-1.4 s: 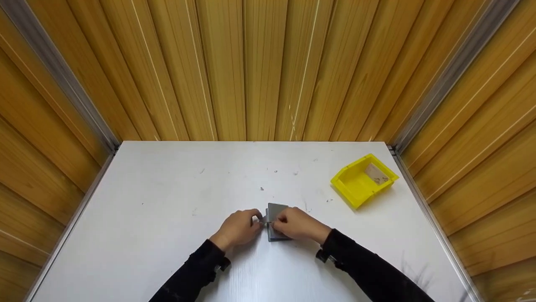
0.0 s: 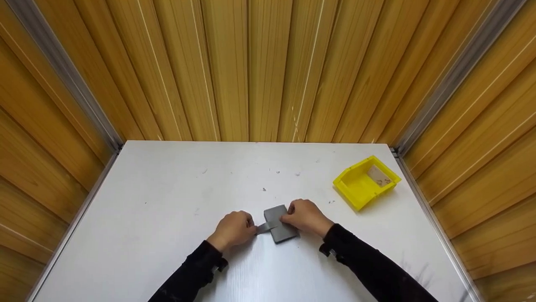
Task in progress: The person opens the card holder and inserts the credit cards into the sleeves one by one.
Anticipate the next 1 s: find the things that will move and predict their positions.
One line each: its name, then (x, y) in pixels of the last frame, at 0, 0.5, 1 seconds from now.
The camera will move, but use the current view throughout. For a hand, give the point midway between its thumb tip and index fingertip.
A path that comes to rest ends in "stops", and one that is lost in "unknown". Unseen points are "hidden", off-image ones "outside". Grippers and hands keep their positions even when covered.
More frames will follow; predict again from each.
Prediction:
gray card holder with strap: (281, 224) (281, 220) (296, 199)
left hand: (257, 233) (257, 233) (262, 221)
right hand: (290, 222) (290, 215) (301, 196)

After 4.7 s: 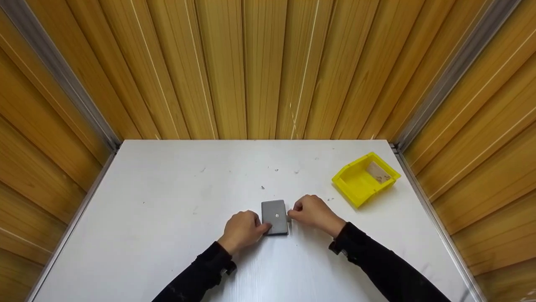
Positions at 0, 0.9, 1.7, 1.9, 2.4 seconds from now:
right hand: (296, 219) (286, 222) stops

